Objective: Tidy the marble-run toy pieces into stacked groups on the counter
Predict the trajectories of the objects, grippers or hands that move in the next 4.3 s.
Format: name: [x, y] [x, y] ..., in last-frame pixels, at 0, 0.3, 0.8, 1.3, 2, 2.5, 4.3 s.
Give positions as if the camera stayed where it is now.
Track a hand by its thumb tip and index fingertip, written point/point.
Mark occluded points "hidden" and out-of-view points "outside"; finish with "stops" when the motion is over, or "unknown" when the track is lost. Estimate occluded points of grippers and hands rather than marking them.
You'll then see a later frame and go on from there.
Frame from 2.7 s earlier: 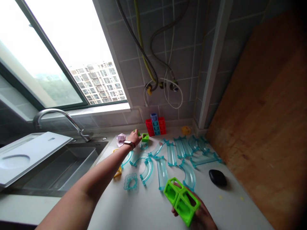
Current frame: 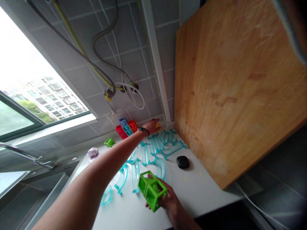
green cube frame: [148, 183] [155, 176] [148, 177] [163, 179] [199, 184] stops
green cube frame: [156, 195] [159, 192] [144, 215] outside outside hidden outside
left hand: [162, 128]/[161, 122] [145, 193]/[150, 178] [144, 224]/[145, 202] outside outside [103, 160]/[102, 156] [36, 229]/[31, 228]
right hand: [159, 199]/[152, 180] [156, 195]/[156, 174] [150, 212]/[145, 182] [157, 216]/[159, 186] [198, 220]/[199, 203] unknown

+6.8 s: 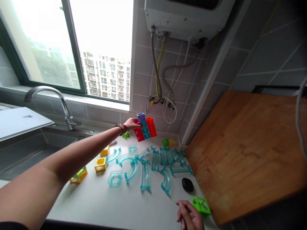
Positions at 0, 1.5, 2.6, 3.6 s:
purple cube frame: [141, 118] [127, 172] [127, 130] [125, 130]
orange cube frame: [150, 121] [164, 180] [159, 183] [145, 185]
orange cube frame: [152, 128] [175, 186] [170, 187] [156, 187]
orange cube frame: [153, 134] [184, 192] [181, 192] [167, 191]
teal cube frame: [143, 124] [160, 195] [156, 199] [140, 202]
teal cube frame: [145, 130] [171, 201] [166, 205] [153, 204]
teal cube frame: [147, 135] [180, 206] [177, 209] [164, 208]
red cube frame: [137, 125] [155, 214] [152, 218] [134, 223]
red cube frame: [139, 132] [165, 220] [161, 224] [150, 223]
red cube frame: [141, 138] [176, 225] [172, 227] [162, 228]
left hand: [145, 126]/[142, 124] [130, 177]/[133, 175] [138, 135]/[137, 135] [145, 186]/[148, 184]
right hand: [180, 205]/[176, 207] [182, 196]/[172, 190] [178, 199]/[171, 192] [170, 196]/[164, 187]

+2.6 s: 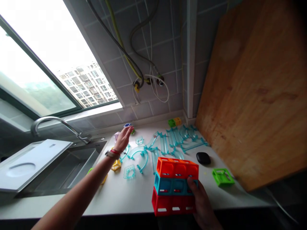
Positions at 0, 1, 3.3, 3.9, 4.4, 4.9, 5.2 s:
orange cube frame: [166, 167] [161, 163] hidden hidden [137, 154] [173, 135] [182, 124]
orange cube frame: [179, 168] [164, 171] [169, 167] [159, 172] stops
orange cube frame: [192, 171] [174, 174] [181, 171] [170, 177] [173, 177] stops
teal cube frame: [164, 185] [155, 183] hidden hidden [131, 168] [153, 137] [126, 121]
teal cube frame: [178, 187] [167, 182] [172, 183] [160, 183] [163, 182] stops
teal cube frame: [191, 187] [175, 189] [181, 188] [176, 188] [173, 189] stops
red cube frame: [162, 204] [152, 203] hidden hidden [123, 181] [119, 150] [116, 132]
red cube frame: [176, 205] [172, 194] [173, 195] [163, 189] [165, 186] stops
red cube frame: [189, 204] [180, 203] [183, 199] [178, 195] [174, 192] stops
left hand: [132, 129]/[134, 128] [149, 176]/[155, 172] unknown
right hand: [188, 179]/[183, 171] [176, 179]/[171, 170] [179, 176]/[180, 168] [168, 184]/[168, 172] [187, 194]/[198, 173] [158, 140]/[157, 126] [174, 126]/[171, 118]

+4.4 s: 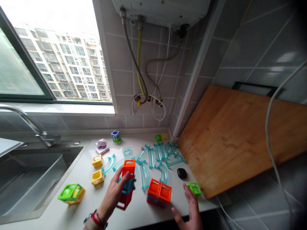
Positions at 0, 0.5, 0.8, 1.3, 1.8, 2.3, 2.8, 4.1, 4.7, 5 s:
orange cube frame: [129, 168] [166, 154] [169, 142] [164, 134] stops
teal cube frame: [128, 185] [155, 156] [134, 139] [131, 132] [143, 139] [129, 138] [116, 130] stops
red cube frame: [124, 199] [127, 168] [128, 150] [130, 143] [133, 152] hidden hidden [196, 184] [198, 184] [195, 182]
left hand: [131, 171]/[130, 168] [163, 161]/[164, 145] [130, 130]/[139, 126] [119, 123]/[133, 126] [136, 132]/[142, 128] [149, 169]/[145, 164] [146, 168]/[142, 161] [169, 178]/[172, 166] [134, 196]/[134, 186] [131, 222]/[130, 210]
right hand: [176, 206]/[186, 188] [165, 162]/[164, 149] [167, 146]/[165, 138] [161, 132]/[160, 128] [141, 142]/[142, 137] [126, 142]/[130, 137] [115, 129]/[124, 122] [198, 193]/[206, 176] [198, 192]/[201, 180] [197, 189]/[196, 184]

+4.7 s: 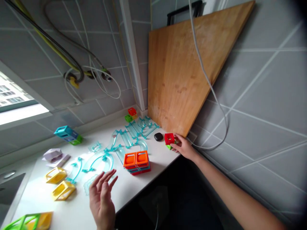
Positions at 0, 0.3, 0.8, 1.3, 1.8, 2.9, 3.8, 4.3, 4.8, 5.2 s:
orange cube frame: [130, 160] [130, 160] [130, 160] [134, 159] [113, 167] [50, 133] [55, 128] stops
orange cube frame: [142, 158] [142, 158] [142, 158] [146, 155] [151, 149] [146, 158] hidden hidden hidden [146, 156]
teal cube frame: [134, 170] [134, 170] [134, 170] [127, 174] [120, 178] hidden hidden hidden [60, 141] [130, 177]
teal cube frame: [144, 167] [144, 167] [144, 167] [148, 163] [151, 160] [148, 169] hidden hidden hidden [149, 167]
red cube frame: [136, 174] [136, 174] [136, 174] [131, 181] [127, 190] [48, 159] [34, 151] [21, 153] [54, 158] [126, 196]
left hand: [106, 183]/[104, 175] [112, 206]/[110, 197] [135, 173]/[119, 158] [138, 161]/[137, 157] [106, 169]/[120, 169] [57, 131]/[46, 132] [58, 129]/[49, 127] [60, 132]/[41, 123] [54, 123]/[63, 124] [137, 170]/[135, 154]
right hand: [171, 145]/[172, 135] [169, 143]/[170, 140] [163, 167]/[160, 159] [148, 160]/[145, 155] [156, 147]/[147, 152] [150, 162]/[144, 155] unknown

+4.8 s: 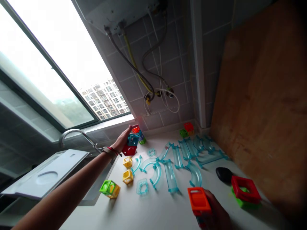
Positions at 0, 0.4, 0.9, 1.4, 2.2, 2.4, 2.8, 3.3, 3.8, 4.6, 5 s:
orange cube frame: hidden [198, 198] [192, 206] [172, 208] [85, 205] [91, 197] [98, 187] stops
teal cube frame: [133, 139] [170, 212] [180, 226] outside outside [92, 223] [99, 209] outside outside outside outside
teal cube frame: hidden [199, 217] [192, 218] [186, 219] [190, 207] [190, 203] [190, 203] [190, 204] [190, 208] [237, 182] [237, 185]
red cube frame: [129, 149] outside outside outside outside outside [91, 228] outside outside outside outside
red cube frame: hidden [202, 225] hidden hidden [196, 222] [196, 221] [195, 222] [196, 224] [188, 224] [158, 223] [166, 227]
left hand: [133, 128]/[137, 128] [181, 212]/[182, 185] [191, 215]/[192, 188] [176, 223]/[175, 195] [90, 217]/[94, 198] unknown

